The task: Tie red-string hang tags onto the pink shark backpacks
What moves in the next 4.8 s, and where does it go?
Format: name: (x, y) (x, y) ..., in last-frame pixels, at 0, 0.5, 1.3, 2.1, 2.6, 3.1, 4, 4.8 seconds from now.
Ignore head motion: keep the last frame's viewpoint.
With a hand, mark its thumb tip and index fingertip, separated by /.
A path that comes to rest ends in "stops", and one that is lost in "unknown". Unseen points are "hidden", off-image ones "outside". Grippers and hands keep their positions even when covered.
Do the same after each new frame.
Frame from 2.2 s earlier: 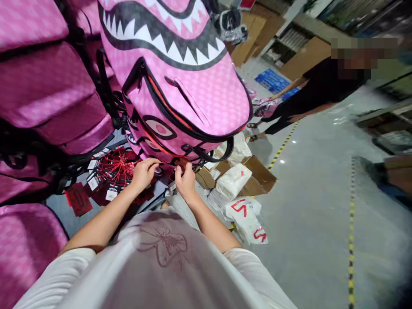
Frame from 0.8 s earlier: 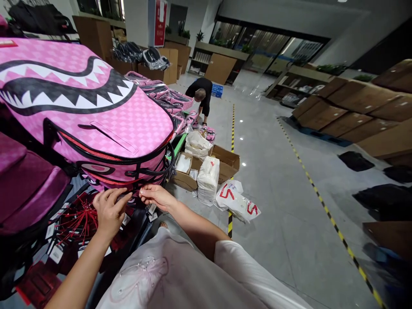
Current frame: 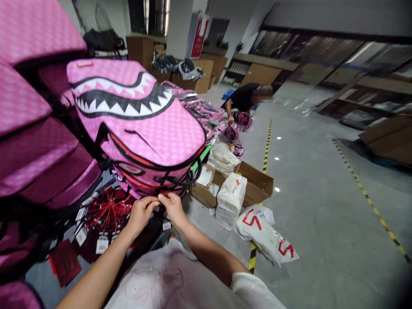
red-string hang tag with white label: (165, 224) hidden hidden hidden hidden hidden (158, 222) (154, 208)
left hand: (157, 201)/(161, 201) (165, 200)/(164, 198) (162, 203)/(160, 203) (160, 203)/(157, 204) (159, 203)/(157, 204) (158, 203)/(157, 204) (151, 206)/(153, 206) (112, 203)/(101, 196)
right hand: (158, 195)/(159, 196) (163, 194)/(163, 196) (161, 198)/(161, 198) (160, 200)/(160, 199) (160, 200)/(160, 200) (160, 200)/(160, 201) (153, 203)/(156, 203) (153, 215)/(154, 205)

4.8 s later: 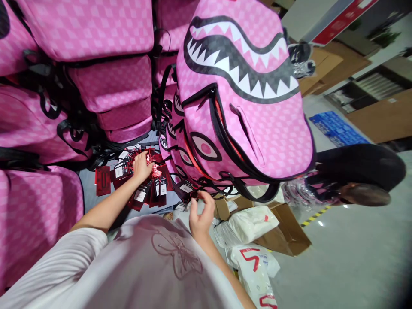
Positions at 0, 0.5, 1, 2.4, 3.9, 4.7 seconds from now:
red-string hang tag with white label: hidden hidden hidden (195, 189) (224, 193) (221, 203)
left hand: (155, 163)/(149, 152) (154, 165)/(153, 160) (155, 162)/(153, 159) (200, 173)/(206, 174) (218, 183)/(235, 184) (224, 195)/(229, 195)
right hand: (193, 199)/(197, 191) (156, 172)/(155, 169) (164, 182)/(163, 180) (223, 190)/(234, 182) (246, 213)/(236, 211) (242, 192)/(236, 191)

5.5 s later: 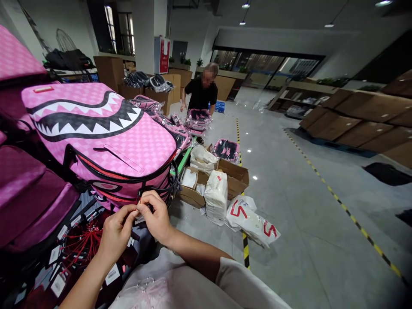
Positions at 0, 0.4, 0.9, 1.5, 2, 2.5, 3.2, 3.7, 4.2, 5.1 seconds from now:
bunch of red-string hang tags: (84, 247) (84, 247) (84, 247) (84, 247) (84, 247) (84, 247) (84, 247) (84, 247) (84, 247) (78, 260)
red-string hang tag with white label: (139, 219) (138, 218) (137, 221) (141, 220) (143, 221) (148, 216) (156, 209) (156, 209) (157, 214) (142, 216)
left hand: (136, 212)/(139, 209) (136, 212)/(135, 212) (138, 215)/(140, 212) (140, 216)/(143, 211) (142, 218)/(144, 211) (144, 219)/(146, 214) (141, 218)/(144, 216) (138, 220)/(140, 218) (135, 220)/(138, 216) outside
right hand: (138, 204)/(139, 208) (137, 208)/(138, 211) (139, 207)/(139, 210) (143, 209)/(144, 213) (145, 209)/(147, 214) (147, 212)/(147, 216) (143, 216)/(147, 215) (138, 218)/(142, 217) (136, 216)/(140, 215) (85, 240)/(93, 238)

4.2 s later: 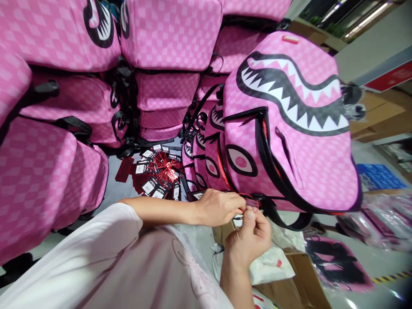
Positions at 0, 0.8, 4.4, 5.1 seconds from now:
bunch of red-string hang tags: (160, 173) (158, 170) (164, 179) (172, 191)
red-string hang tag with white label: (238, 220) (224, 203) stops
left hand: (243, 212)/(243, 209) (123, 177)/(121, 172) unknown
right hand: (252, 212)/(250, 213) (167, 164)/(168, 168) (192, 166)/(187, 167) (192, 183)/(189, 185)

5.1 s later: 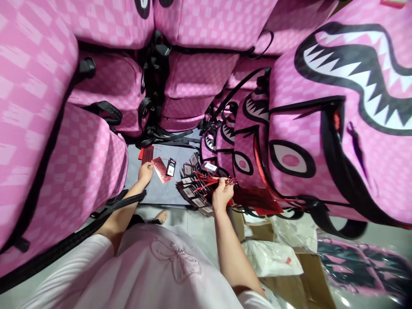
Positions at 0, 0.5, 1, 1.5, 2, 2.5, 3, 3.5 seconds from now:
bunch of red-string hang tags: (200, 185) (195, 174) (190, 166) (191, 164) (198, 158) (198, 158) (200, 159) (193, 162)
shiny red tag card: (161, 170) (161, 170) (161, 170) (161, 170) (160, 167) (164, 169) (163, 166) (157, 161)
black tag card with barcode: (171, 167) (171, 167) (171, 167) (171, 167) (165, 155) (157, 155) hidden hidden
right hand: (222, 178)/(217, 179) (214, 165)/(208, 166) (207, 151)/(206, 152) (206, 149)/(209, 150) (169, 151)/(164, 147) (160, 153)/(158, 158) (193, 153)/(190, 153) (209, 146)/(208, 146)

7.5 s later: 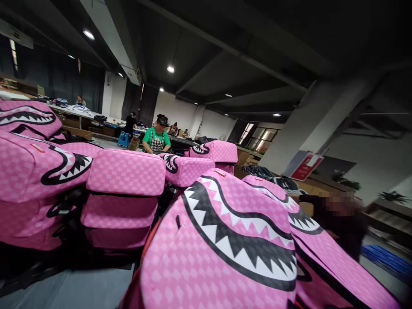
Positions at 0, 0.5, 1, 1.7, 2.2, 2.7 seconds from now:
bunch of red-string hang tags: hidden hidden hidden outside (14, 270) (29, 274)

